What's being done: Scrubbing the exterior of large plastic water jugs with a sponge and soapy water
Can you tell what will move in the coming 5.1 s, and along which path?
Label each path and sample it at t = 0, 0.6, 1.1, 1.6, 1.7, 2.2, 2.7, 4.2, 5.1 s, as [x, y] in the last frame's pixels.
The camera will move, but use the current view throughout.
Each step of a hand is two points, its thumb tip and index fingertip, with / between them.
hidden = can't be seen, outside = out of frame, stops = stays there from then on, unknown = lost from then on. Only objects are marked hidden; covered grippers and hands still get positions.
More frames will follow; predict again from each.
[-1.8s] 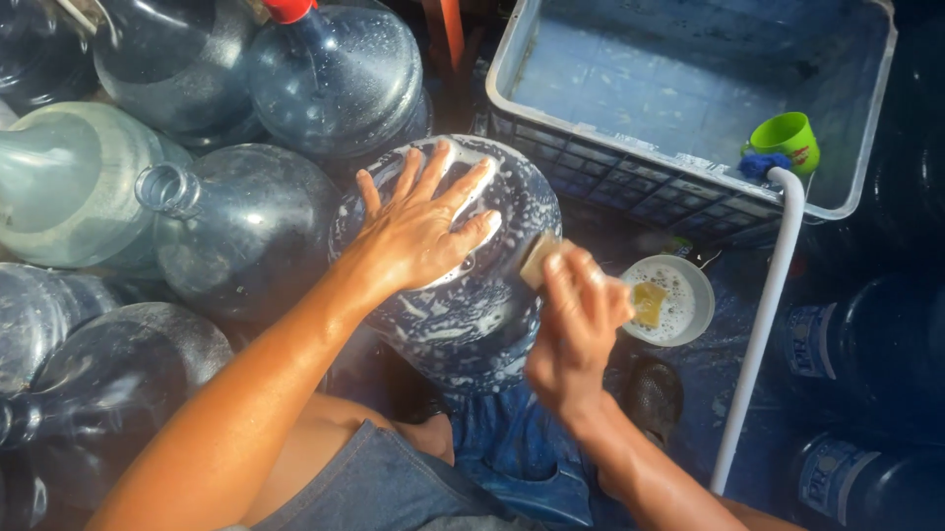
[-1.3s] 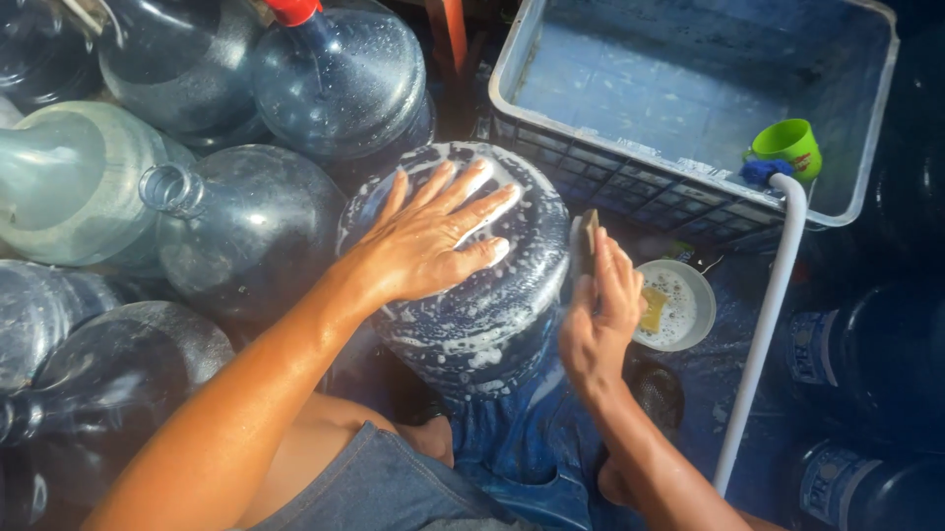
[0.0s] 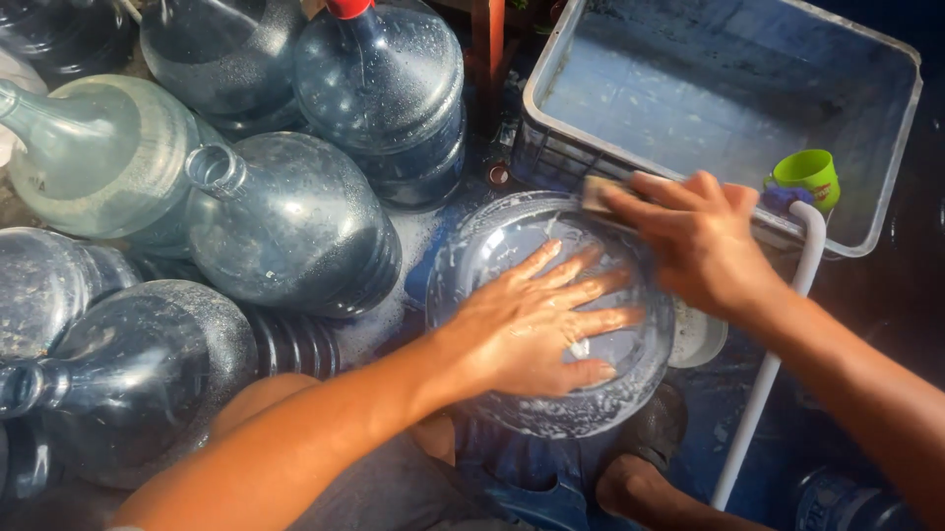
large blue plastic water jug: [549, 314] [540, 320] [545, 356] [560, 393] [574, 377] [587, 419] [508, 317] [545, 317] [516, 312]
brownish scrubbing sponge: [608, 198] [659, 311] [712, 278] [500, 277] [470, 313] [500, 303] [529, 294] [513, 282] [677, 366]
left hand: [604, 373]/[633, 317] [509, 310]/[460, 207] [485, 333]/[453, 248] [518, 364]/[448, 272] [520, 362]/[443, 269] [536, 371]/[437, 271] [431, 297]/[405, 240] [469, 281]/[453, 229] [431, 271]/[424, 209]
right hand: [633, 253]/[596, 197] [663, 337]/[660, 326] [744, 312]/[711, 272] [569, 326]/[497, 267] [541, 356]/[476, 304] [564, 302]/[490, 294] [596, 315]/[521, 283] [603, 300]/[514, 294] [663, 298]/[654, 303]

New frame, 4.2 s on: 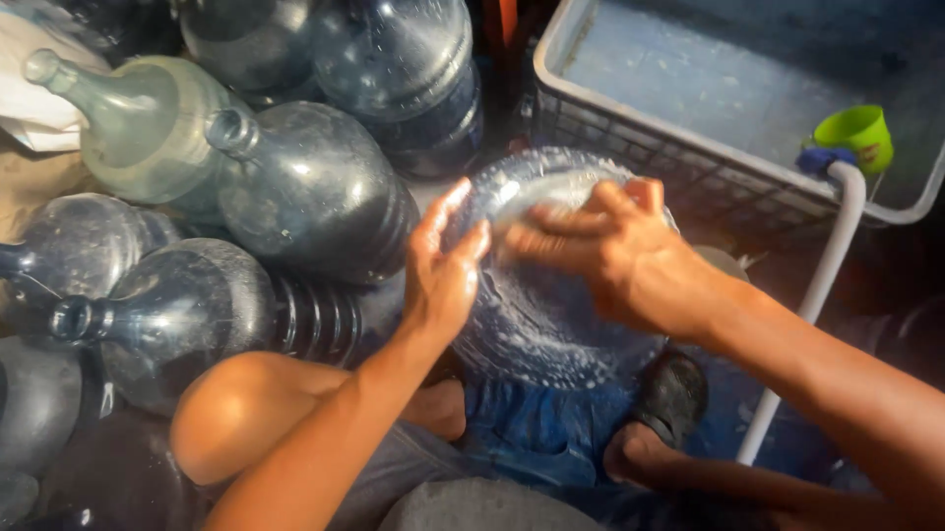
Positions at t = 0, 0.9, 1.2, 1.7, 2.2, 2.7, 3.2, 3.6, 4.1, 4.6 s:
large blue plastic water jug: [554, 273] [527, 269] [519, 259] [491, 235] [551, 262] [540, 217] [563, 210] [566, 228] [546, 251] [539, 239]
brownish scrubbing sponge: [520, 236] [707, 339] hidden hidden hidden hidden hidden hidden hidden hidden
lime green plastic cup: [853, 139] [853, 139] [853, 139] [853, 139] [853, 139] [825, 163] [709, 180] [737, 94] [705, 100] [731, 66]
left hand: [478, 236]/[465, 187] [444, 228]/[440, 171] [435, 215]/[429, 160] [407, 205]/[401, 145] [474, 224]/[464, 168] [493, 186]/[457, 138] [512, 193]/[474, 140] [516, 201]/[492, 140] [478, 204]/[470, 159] [473, 196]/[467, 147]
right hand: [609, 254]/[518, 244] [693, 268]/[685, 275] [678, 186]/[643, 211] [671, 187]/[669, 181] [725, 201]/[711, 249] [822, 168]/[866, 174] [725, 185]/[721, 195] [749, 120]/[737, 94] [683, 154]/[716, 73] [671, 116]/[742, 32]

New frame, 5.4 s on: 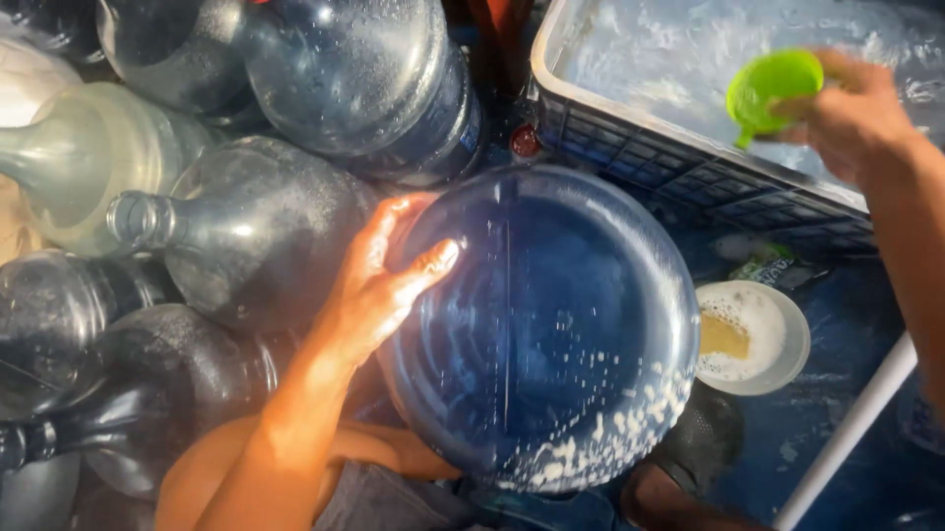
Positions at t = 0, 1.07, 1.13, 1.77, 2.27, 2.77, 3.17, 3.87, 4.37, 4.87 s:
large blue plastic water jug: [539, 327] [532, 301] [532, 307] [581, 310] [560, 266] [547, 294] [566, 330] [627, 315] [642, 314] [642, 298]
lime green plastic cup: [774, 93] hidden hidden [829, 75] [797, 173] [881, 66] [813, 144] [932, 153] [883, 183] [851, 176]
left hand: [452, 256]/[445, 207] [430, 283]/[413, 198] [443, 287]/[428, 194] [494, 288]/[472, 201] [457, 252]/[438, 189] [449, 279]/[442, 211] [468, 275]/[465, 216] [437, 228]/[513, 229] [499, 280]/[557, 279] [501, 319]/[572, 298]

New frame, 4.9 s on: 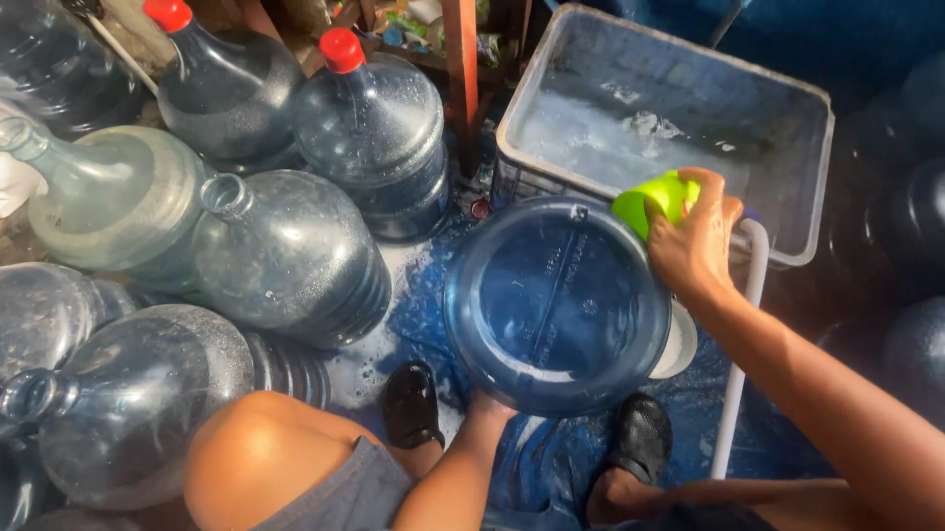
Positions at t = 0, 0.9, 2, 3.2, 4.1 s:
large blue plastic water jug: [557, 305] [601, 313] [540, 253] [545, 237] [537, 266]
lime green plastic cup: [657, 204] [708, 234] [650, 246] [697, 176] [622, 113]
left hand: [455, 321]/[508, 310] [367, 182]/[385, 185] [580, 236]/[561, 205] [590, 189]/[571, 179] [576, 205]/[574, 185]
right hand: [648, 206]/[684, 177] [716, 236]/[718, 241] [654, 241]/[657, 230] [660, 193]/[682, 178] [590, 142]/[633, 82]

